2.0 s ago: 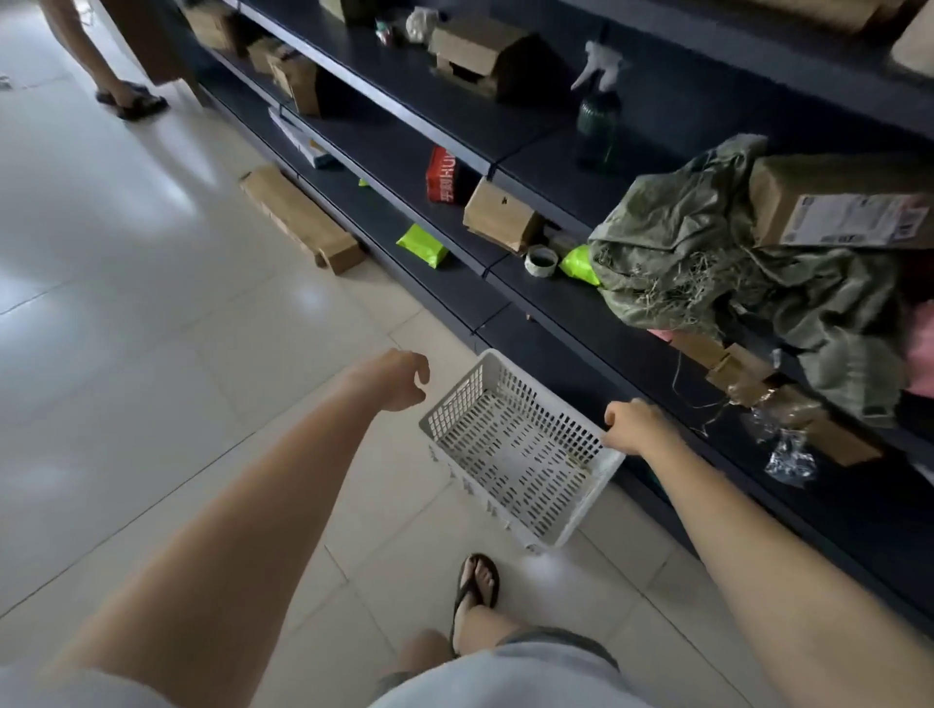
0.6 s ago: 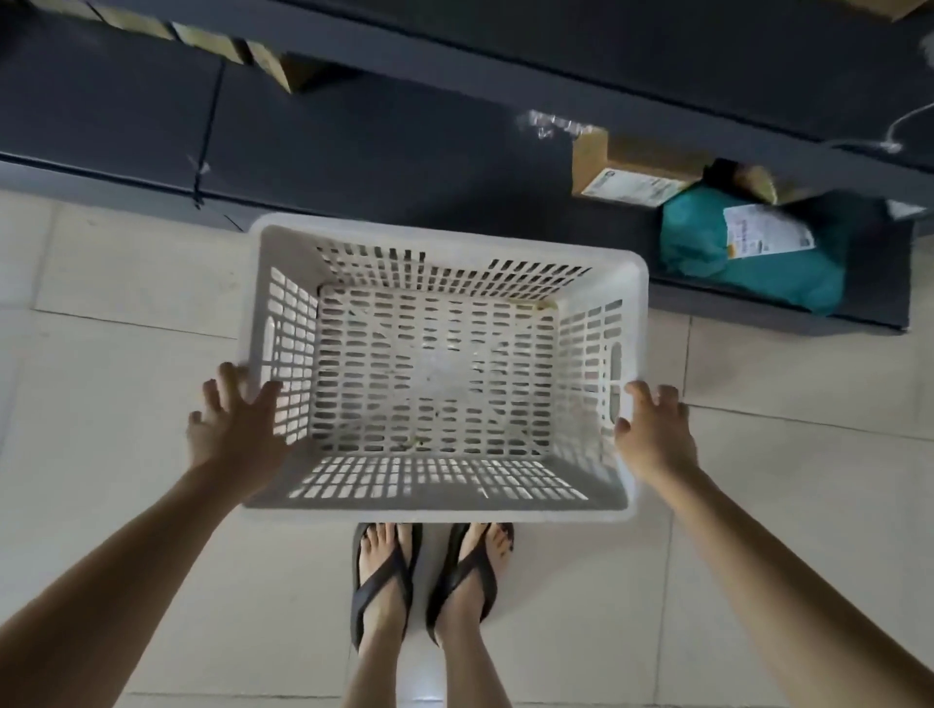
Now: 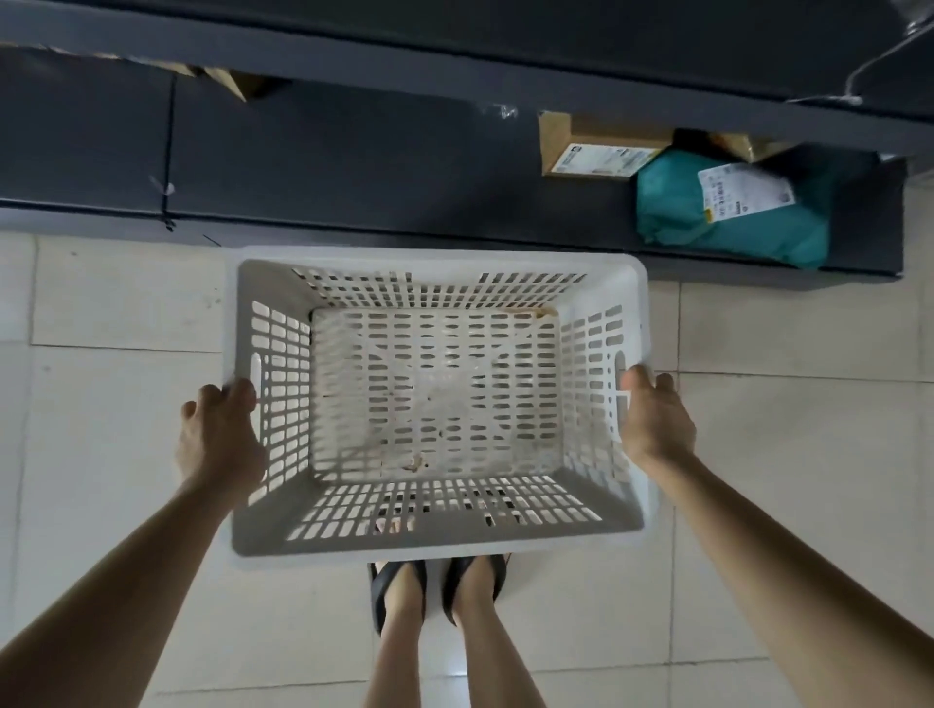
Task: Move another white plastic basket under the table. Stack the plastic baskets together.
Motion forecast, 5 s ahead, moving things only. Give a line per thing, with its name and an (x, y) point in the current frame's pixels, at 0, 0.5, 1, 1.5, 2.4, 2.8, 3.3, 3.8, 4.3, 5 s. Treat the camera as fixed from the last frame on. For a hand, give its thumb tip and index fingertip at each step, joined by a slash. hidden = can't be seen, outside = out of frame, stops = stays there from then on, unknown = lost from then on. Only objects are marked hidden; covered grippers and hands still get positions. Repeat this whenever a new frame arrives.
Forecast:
white plastic basket: (441, 397) (541, 497) outside outside outside outside hidden hidden hidden hidden
left hand: (233, 444)/(248, 412) (224, 501)/(263, 447) unknown
right hand: (643, 410)/(634, 374) (927, 567)/(889, 515) outside unknown

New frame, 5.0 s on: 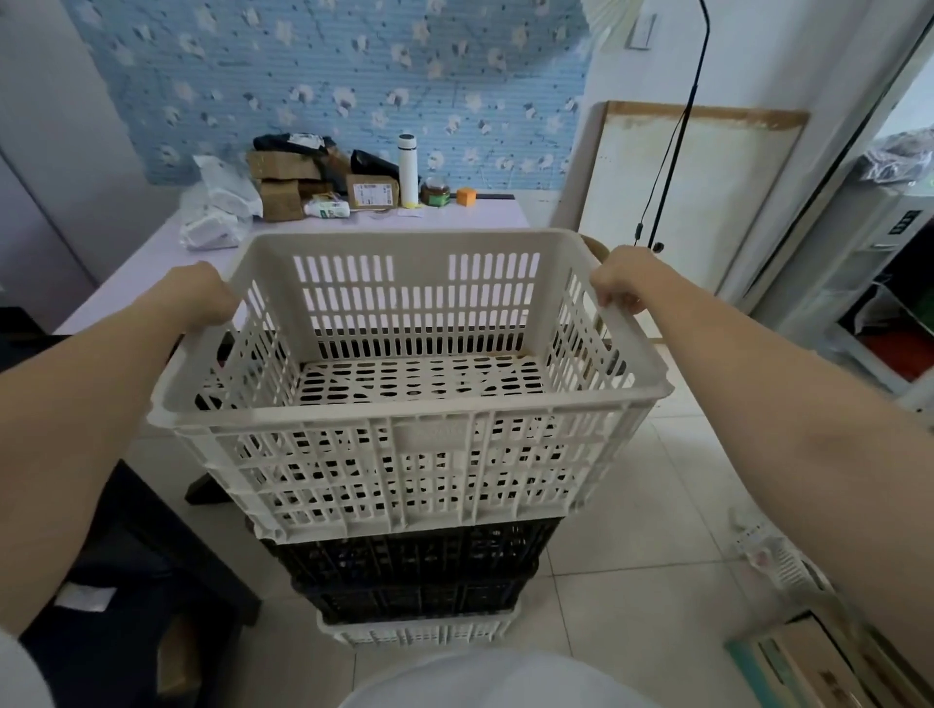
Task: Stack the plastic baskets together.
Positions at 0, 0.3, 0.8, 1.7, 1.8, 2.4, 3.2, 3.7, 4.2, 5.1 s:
left hand: (220, 299)/(200, 291) (222, 291)/(205, 289) (218, 290)/(207, 285) (205, 296)/(201, 286) (204, 297)/(201, 287) (206, 292)/(205, 294) (206, 304)/(203, 306) (209, 293)/(201, 283) (162, 297)/(177, 332) (270, 518)/(266, 478)
right hand: (606, 299)/(610, 288) (607, 296)/(609, 294) (600, 300)/(603, 292) (591, 302)/(603, 301) (590, 302)/(603, 300) (592, 287)/(601, 299) (597, 291)/(605, 300) (582, 290)/(598, 302) (617, 334)/(605, 352) (532, 509)/(543, 497)

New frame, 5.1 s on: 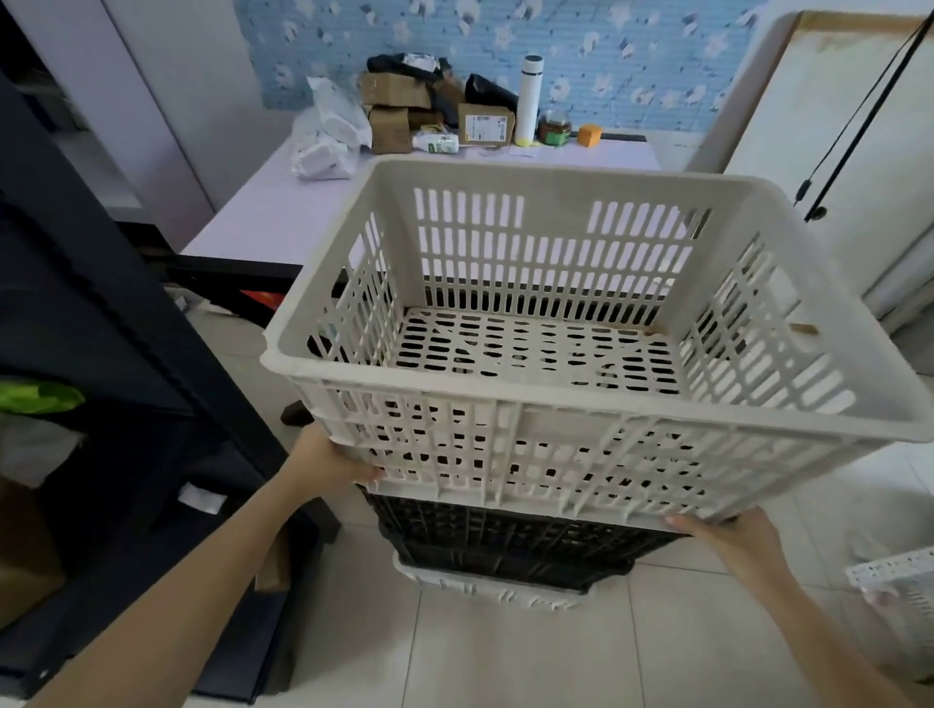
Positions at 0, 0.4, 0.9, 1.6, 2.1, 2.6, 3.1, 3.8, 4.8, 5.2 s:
white plastic basket: (547, 355) (542, 346) (541, 337) (535, 342) (524, 333) (529, 339) (534, 338) (512, 315) stops
left hand: (378, 479)/(377, 436) (375, 470)/(363, 446) (361, 454)/(365, 419) (360, 469)/(359, 451) (360, 468)/(356, 450) (360, 468)/(366, 435) (363, 467)/(351, 437) (412, 524)/(369, 478) (420, 474)/(375, 443) (423, 452)/(380, 421)
right hand: (667, 522)/(680, 511) (667, 523)/(694, 495) (651, 523)/(675, 510) (650, 526)/(674, 511) (653, 506)/(685, 507) (655, 525)/(680, 506) (654, 531)/(690, 507) (602, 560)/(647, 546) (607, 513)/(646, 502) (603, 486)/(640, 473)

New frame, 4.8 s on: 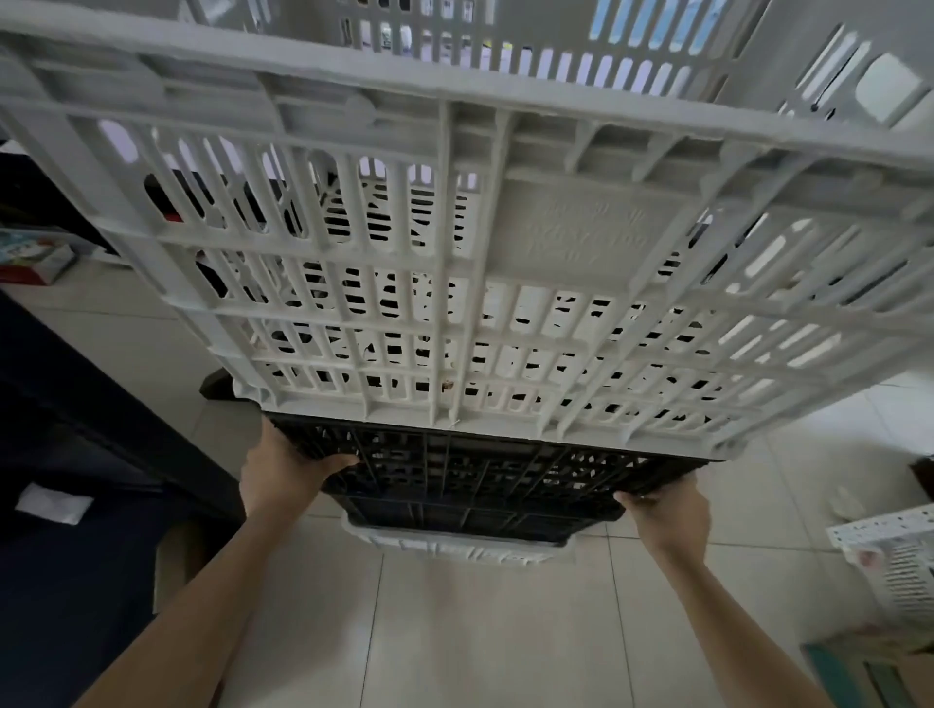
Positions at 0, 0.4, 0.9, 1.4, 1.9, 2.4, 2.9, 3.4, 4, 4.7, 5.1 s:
left hand: (360, 459)/(294, 416) (366, 427)/(302, 385) (366, 427)/(302, 375) (369, 487)/(315, 431) (372, 470)/(354, 458) (363, 474)/(343, 465) (392, 539)/(365, 484) (383, 518)/(369, 501) (385, 517)/(369, 501) (381, 516)/(364, 502) (384, 524)/(367, 491)
right hand: (617, 497)/(666, 480) (610, 461)/(656, 443) (612, 460)/(660, 441) (599, 489)/(624, 471) (598, 480)/(604, 478) (594, 495)/(606, 483) (535, 541)/(563, 507) (536, 523)/(559, 519) (548, 510)/(564, 508) (532, 531)/(548, 519) (538, 538)/(555, 522)

